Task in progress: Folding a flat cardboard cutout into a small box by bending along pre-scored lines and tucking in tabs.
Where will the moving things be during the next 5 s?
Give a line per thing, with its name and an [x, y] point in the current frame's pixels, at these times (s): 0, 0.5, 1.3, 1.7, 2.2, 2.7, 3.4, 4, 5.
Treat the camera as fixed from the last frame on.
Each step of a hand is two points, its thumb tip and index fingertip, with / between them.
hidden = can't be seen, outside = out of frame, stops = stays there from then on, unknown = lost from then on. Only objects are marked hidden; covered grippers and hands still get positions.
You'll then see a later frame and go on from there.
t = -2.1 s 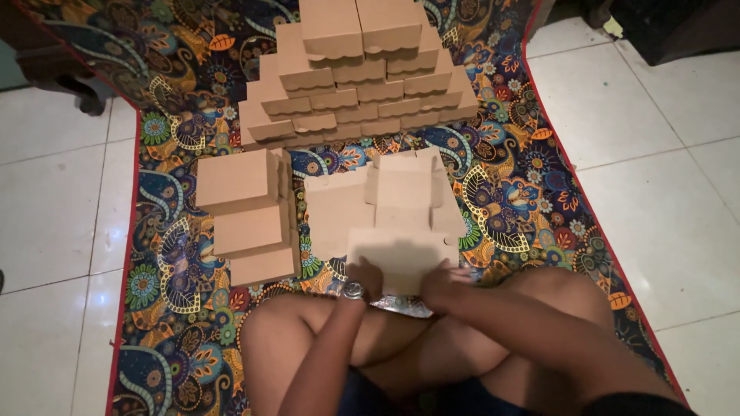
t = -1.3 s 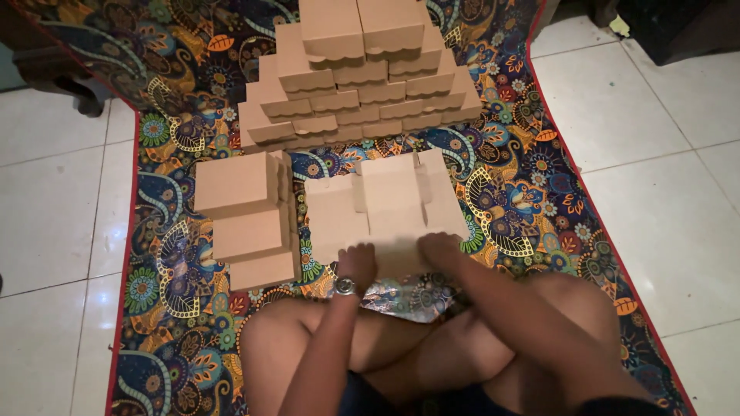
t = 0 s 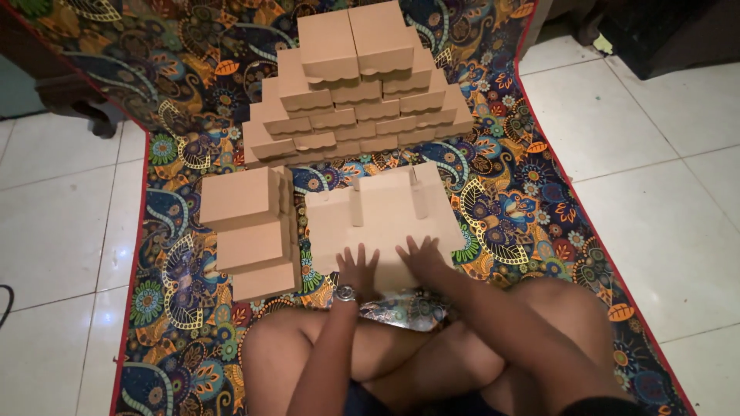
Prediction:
brown cardboard box cutout: [390, 231] [388, 231] [377, 219] [378, 220] [383, 221] [391, 238] [385, 236] [389, 249] [390, 258]
left hand: [383, 297]/[374, 251] [382, 297]/[374, 253] [379, 256]/[365, 227] [379, 255]/[367, 223] [371, 268]/[364, 265] [362, 231]/[343, 215] [342, 208]/[340, 198] [359, 228]/[357, 210] [361, 235]/[365, 225]
right hand: [413, 285]/[398, 248] [404, 287]/[400, 253] [404, 240]/[393, 221] [410, 249]/[391, 222] [398, 275]/[400, 262] [421, 223]/[432, 212] [405, 187]/[401, 177] [406, 214]/[405, 194] [408, 225]/[410, 223]

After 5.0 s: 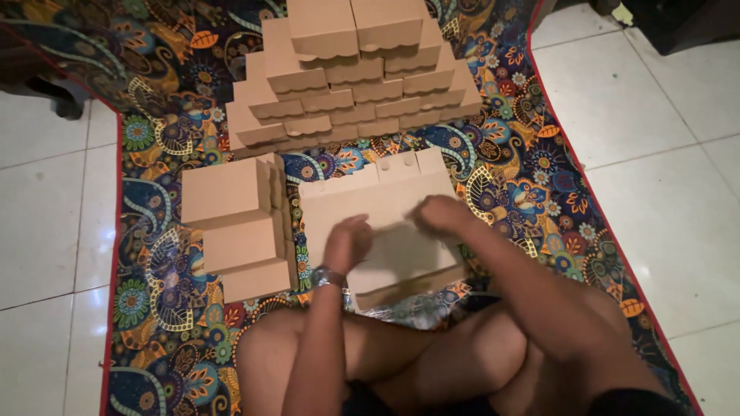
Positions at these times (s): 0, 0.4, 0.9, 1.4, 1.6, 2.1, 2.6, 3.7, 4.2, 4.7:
brown cardboard box cutout: [398, 257] [400, 264] [408, 257] [406, 251] [401, 256] [395, 219] [395, 222] [381, 204] stops
left hand: [366, 234]/[370, 222] [374, 265]/[379, 253] [375, 260]/[379, 252] [376, 230]/[375, 220] [360, 223]/[351, 208] [354, 236]/[325, 227] [359, 249]/[352, 250] [366, 244]/[349, 230] [369, 244]/[357, 234] [370, 247]/[365, 249]
right hand: [416, 221]/[417, 219] [413, 248]/[412, 243] [432, 232]/[427, 224] [441, 241]/[450, 223] [434, 226]/[448, 228] [442, 177]/[448, 167] [367, 312]/[359, 276] [381, 242]/[377, 245] [380, 239]/[376, 243] [381, 249]/[370, 243]

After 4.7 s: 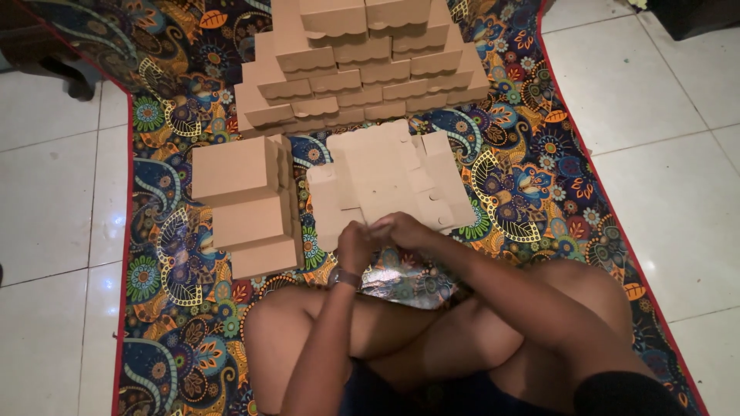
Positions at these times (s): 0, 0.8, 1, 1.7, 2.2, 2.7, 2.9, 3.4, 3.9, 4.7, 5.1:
brown cardboard box cutout: [380, 188] [372, 183] [369, 175] [372, 178] [373, 179] [374, 179] [372, 180] [374, 183] [376, 188] [409, 203] [406, 194]
left hand: [370, 232]/[364, 234] [414, 237]/[404, 226] [391, 211]/[384, 213] [395, 218]/[400, 209] [394, 220]/[393, 214] [391, 219]/[392, 209] [394, 220]/[396, 208] [399, 226]/[400, 203] [365, 199]/[338, 197] [406, 225]/[396, 217] [379, 216]/[382, 216]
right hand: [381, 233]/[370, 228] [421, 208]/[424, 203] [419, 205]/[420, 202] [399, 214]/[408, 203] [402, 219]/[408, 207] [401, 216]/[407, 206] [396, 217]/[403, 208] [399, 218]/[402, 214] [417, 216]/[429, 199] [413, 183]/[414, 179] [392, 208]/[388, 204]

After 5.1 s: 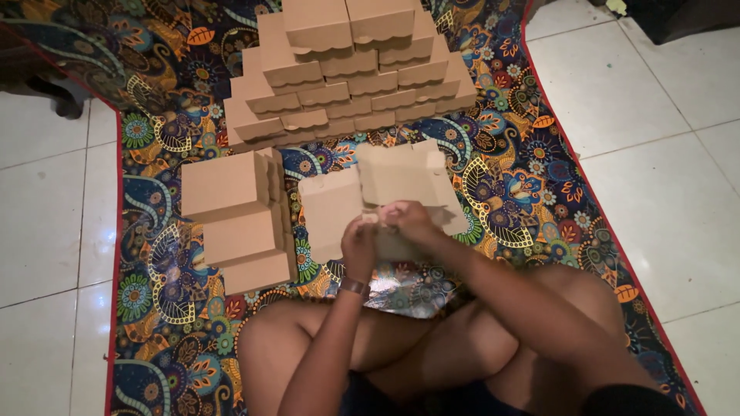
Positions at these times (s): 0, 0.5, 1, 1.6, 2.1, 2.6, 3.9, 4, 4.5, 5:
brown cardboard box cutout: [399, 202] [397, 201] [394, 207] [366, 196] [369, 200] [363, 210] [368, 210] [368, 210] [362, 210] [367, 221]
left hand: [373, 225]/[375, 225] [378, 224]/[378, 230] [383, 222]/[373, 219] [338, 208]/[338, 202] [367, 216]/[361, 218] [367, 213]/[368, 206] [394, 223]/[390, 215] [391, 224]/[386, 214] [393, 234]/[389, 212] [409, 254]/[402, 229]
right hand: [385, 217]/[381, 213] [385, 219]/[382, 220] [383, 221]/[381, 221] [400, 196]/[412, 174] [384, 213]/[405, 191] [377, 251]/[384, 222] [393, 223]/[402, 227] [393, 222]/[398, 226] [400, 219]/[397, 221] [397, 221]/[400, 228]

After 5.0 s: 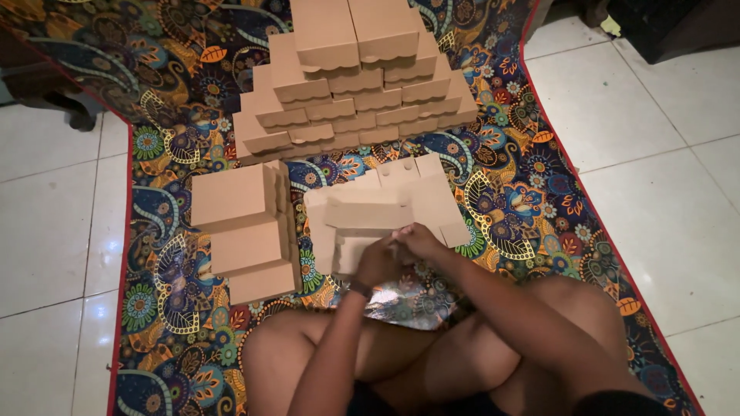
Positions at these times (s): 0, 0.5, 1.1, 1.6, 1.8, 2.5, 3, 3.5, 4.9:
brown cardboard box cutout: [367, 233] [367, 237] [390, 229] [391, 229] [390, 230] [390, 231] [391, 232] [396, 236] [368, 225]
left hand: [408, 266]/[401, 241] [337, 226]/[314, 222] [361, 216]/[362, 210] [364, 213]/[368, 214] [371, 216]/[372, 213] [372, 215]/[375, 216] [383, 219]/[366, 205] [376, 215]/[364, 202] [385, 227]/[384, 226]
right hand: [396, 234]/[399, 241] [396, 239]/[404, 227] [379, 209]/[385, 209] [392, 206]/[390, 209] [387, 210]/[388, 211] [381, 215]/[382, 218] [383, 220]/[382, 217] [387, 214]/[392, 210] [382, 218]/[385, 215]

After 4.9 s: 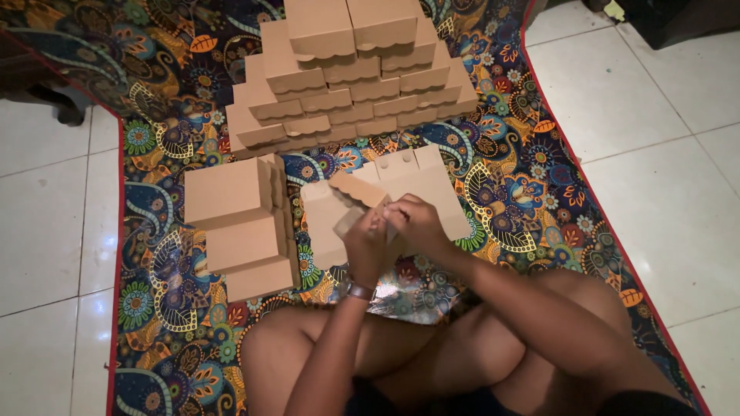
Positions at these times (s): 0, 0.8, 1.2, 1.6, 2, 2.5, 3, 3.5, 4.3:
left hand: [387, 221]/[385, 221] [383, 226]/[377, 207] [347, 216]/[330, 189] [334, 217]/[334, 197] [343, 230]/[348, 214] [347, 240]/[351, 228] [346, 240]/[347, 234] [352, 231]/[344, 222] [348, 226]/[329, 216]
right hand: [384, 213]/[386, 209] [383, 228]/[392, 182] [409, 210]/[402, 186] [412, 203]/[400, 179] [409, 214]/[396, 197] [410, 229]/[403, 220] [383, 238]/[386, 212] [387, 228]/[386, 207] [381, 240]/[382, 211]

